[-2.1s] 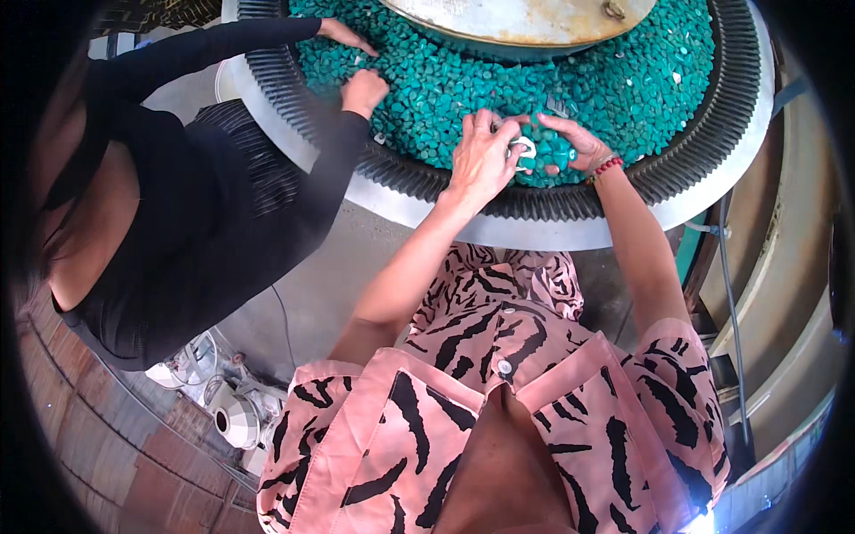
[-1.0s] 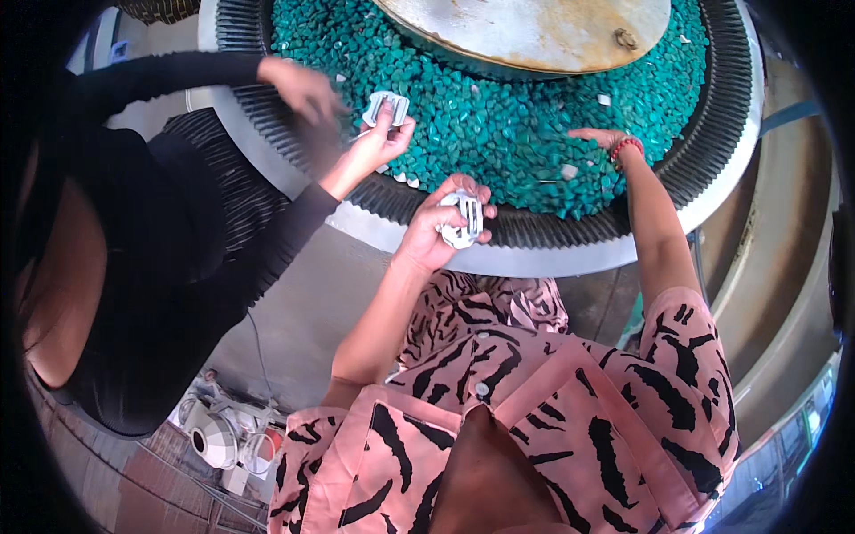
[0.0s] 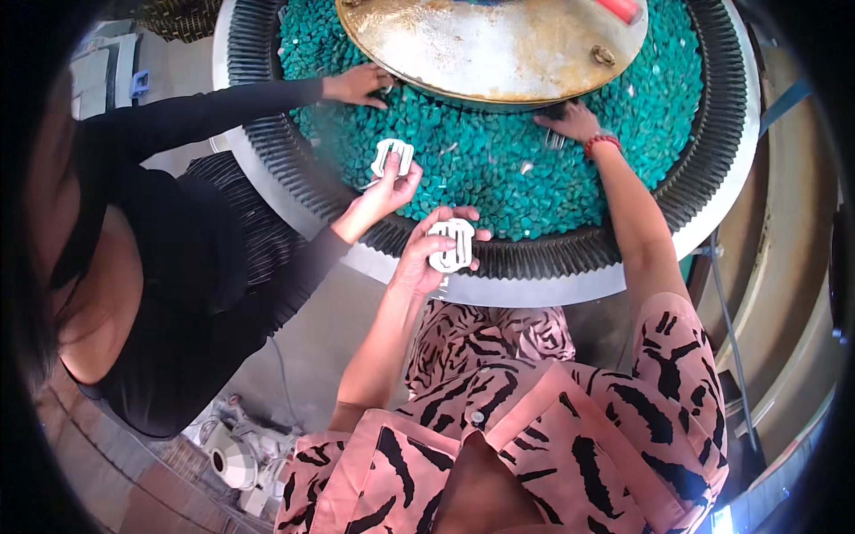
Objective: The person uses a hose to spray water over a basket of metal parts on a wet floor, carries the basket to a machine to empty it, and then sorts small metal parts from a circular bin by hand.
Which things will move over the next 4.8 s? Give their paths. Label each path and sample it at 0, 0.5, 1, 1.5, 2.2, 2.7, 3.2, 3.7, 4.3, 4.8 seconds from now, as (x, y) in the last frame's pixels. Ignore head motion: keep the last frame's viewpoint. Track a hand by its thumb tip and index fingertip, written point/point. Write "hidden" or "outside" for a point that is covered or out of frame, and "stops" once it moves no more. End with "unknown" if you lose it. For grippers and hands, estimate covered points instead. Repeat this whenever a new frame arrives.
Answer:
stack of silver metal buckles: (450, 246) (461, 214) (463, 189) outside hidden hidden hidden hidden hidden hidden
silver metal buckle: hidden hidden hidden hidden hidden hidden hidden (551, 207) (556, 210) (571, 204)
left hand: (443, 241)/(442, 228) (479, 219)/(485, 209) (473, 194)/(463, 190) outside outside (472, 125)/(462, 119) (495, 165)/(487, 164) (413, 228)/(426, 229) (434, 195)/(440, 166) (428, 199)/(435, 186)
right hand: (522, 124)/(529, 108) (512, 190)/(500, 190) (535, 204)/(511, 140) (550, 172)/(555, 165) (578, 73)/(557, 68) (525, 129)/(517, 123) (505, 170)/(517, 163) (579, 232)/(565, 215) (553, 209)/(545, 194) (573, 191)/(566, 182)

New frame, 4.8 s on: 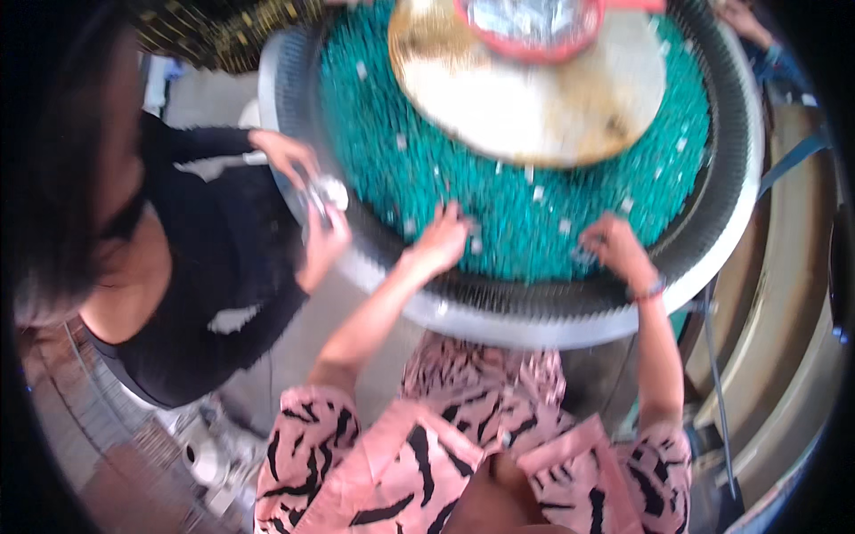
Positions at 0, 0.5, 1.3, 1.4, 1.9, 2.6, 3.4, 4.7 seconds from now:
small bunch of silver metal buckles: hidden hidden (494, 253) (494, 253) (494, 253) (460, 226) hidden hidden
silver metal buckle: hidden hidden hidden hidden (513, 275) (528, 243) hidden hidden
left hand: (464, 231)/(472, 220) (499, 157)/(469, 158) (511, 222)/(501, 212) (509, 240)/(502, 237) (471, 214)/(459, 201) (462, 234)/(454, 212) (535, 51)/(511, 36) (462, 223)/(465, 215)
right hand: (588, 243)/(583, 234) (571, 171)/(585, 173) (516, 226)/(530, 229) (527, 256)/(536, 251) (505, 267)/(498, 254) (517, 219)/(513, 218) (582, 77)/(583, 45) (552, 262)/(545, 252)

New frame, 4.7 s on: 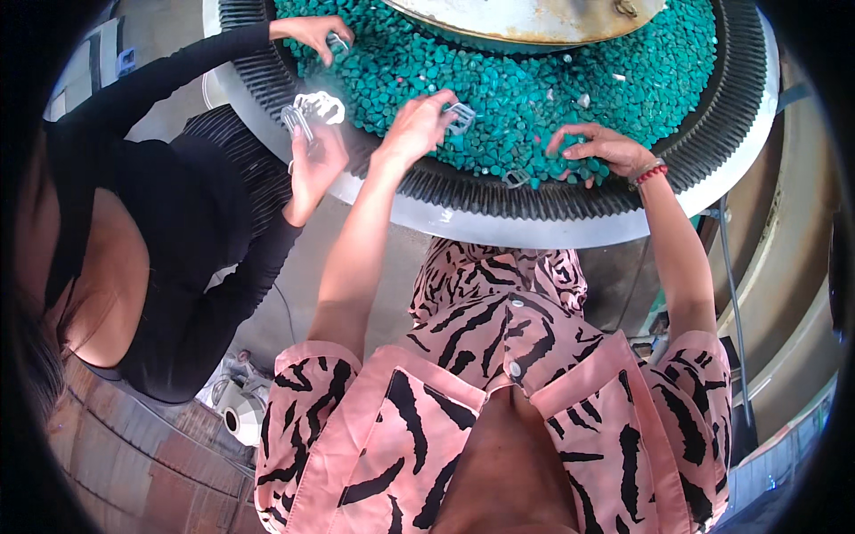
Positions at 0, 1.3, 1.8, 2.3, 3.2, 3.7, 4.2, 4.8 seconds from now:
handful of silver metal buckles: hidden hidden hidden hidden (444, 139) (448, 153) (443, 149) (428, 134)
left hand: (450, 122)/(453, 113) outside (527, 80)/(525, 73) (508, 137)/(515, 117) (451, 140)/(443, 142) (461, 156)/(460, 134) (471, 152)/(473, 136) (445, 132)/(433, 127)
right hand: (565, 159)/(554, 147) (617, 73)/(611, 56) (527, 67)/(537, 64) (568, 126)/(548, 119) (519, 72)/(524, 64) (526, 110)/(542, 106) (529, 116)/(505, 126) (559, 123)/(549, 97)

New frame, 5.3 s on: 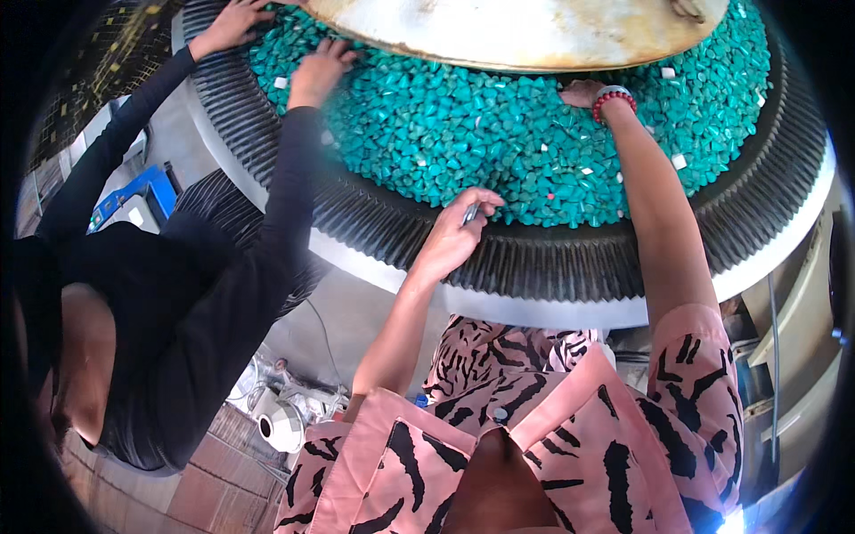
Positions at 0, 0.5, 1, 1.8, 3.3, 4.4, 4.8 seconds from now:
handful of silver metal buckles: (472, 214) (443, 240) (387, 234) outside hidden (584, 172) (475, 214)
left hand: (472, 229)/(491, 203) (448, 256)/(478, 231) (402, 240)/(417, 214) outside unknown
right hand: (548, 94)/(554, 89) (593, 155)/(596, 151) (469, 188)/(465, 164) (565, 118)/(576, 107) (580, 110)/(589, 103) (665, 235)/(630, 163) (610, 73)/(606, 59)

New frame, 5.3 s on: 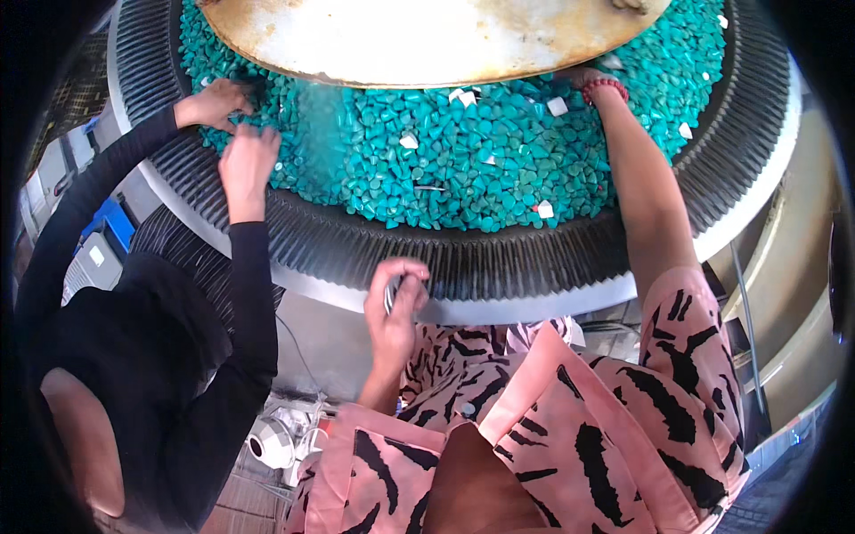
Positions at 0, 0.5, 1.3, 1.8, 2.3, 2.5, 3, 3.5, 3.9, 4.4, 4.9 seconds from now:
handful of silver metal buckles: (391, 295) (395, 150) (404, 219) (409, 209) (415, 195) (418, 189) (410, 179) hidden hidden hidden hidden
silver metal buckle: hidden hidden hidden hidden hidden hidden hidden hidden hidden (499, 160) (446, 202)
left hand: (414, 277)/(417, 272) (393, 155)/(388, 121) (406, 221)/(415, 200) (440, 208)/(433, 186) (416, 192)/(395, 187) (432, 205)/(408, 193) (410, 167)/(377, 175) unknown
right hand: (562, 77)/(567, 75) (452, 190)/(436, 178) (485, 90)/(489, 78) (531, 147)/(511, 128) (495, 176)/(479, 143) (496, 166)/(474, 139) (538, 138)/(518, 109) (488, 71)/(498, 61) (501, 113)/(507, 101) (548, 193)/(539, 161) (553, 153)/(534, 120)

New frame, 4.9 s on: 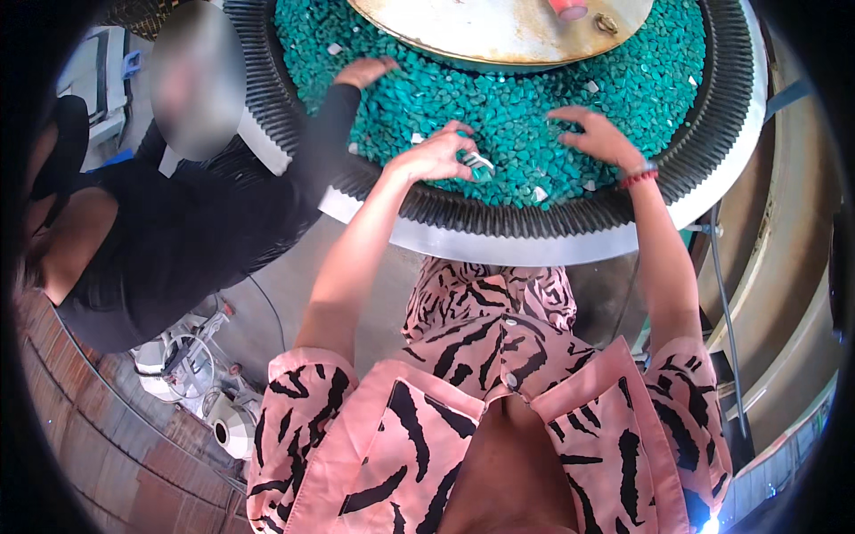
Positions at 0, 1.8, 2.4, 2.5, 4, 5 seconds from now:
left hand: (466, 179)/(473, 156) (498, 95)/(489, 78) (502, 138)/(503, 137) (502, 138)/(503, 137) (465, 138)/(477, 127) (502, 192)/(509, 185)
right hand: (560, 139)/(548, 116) (526, 84)/(530, 72) (532, 139)/(531, 142) (532, 143)/(529, 141) (524, 192)/(510, 170) (622, 148)/(605, 119)

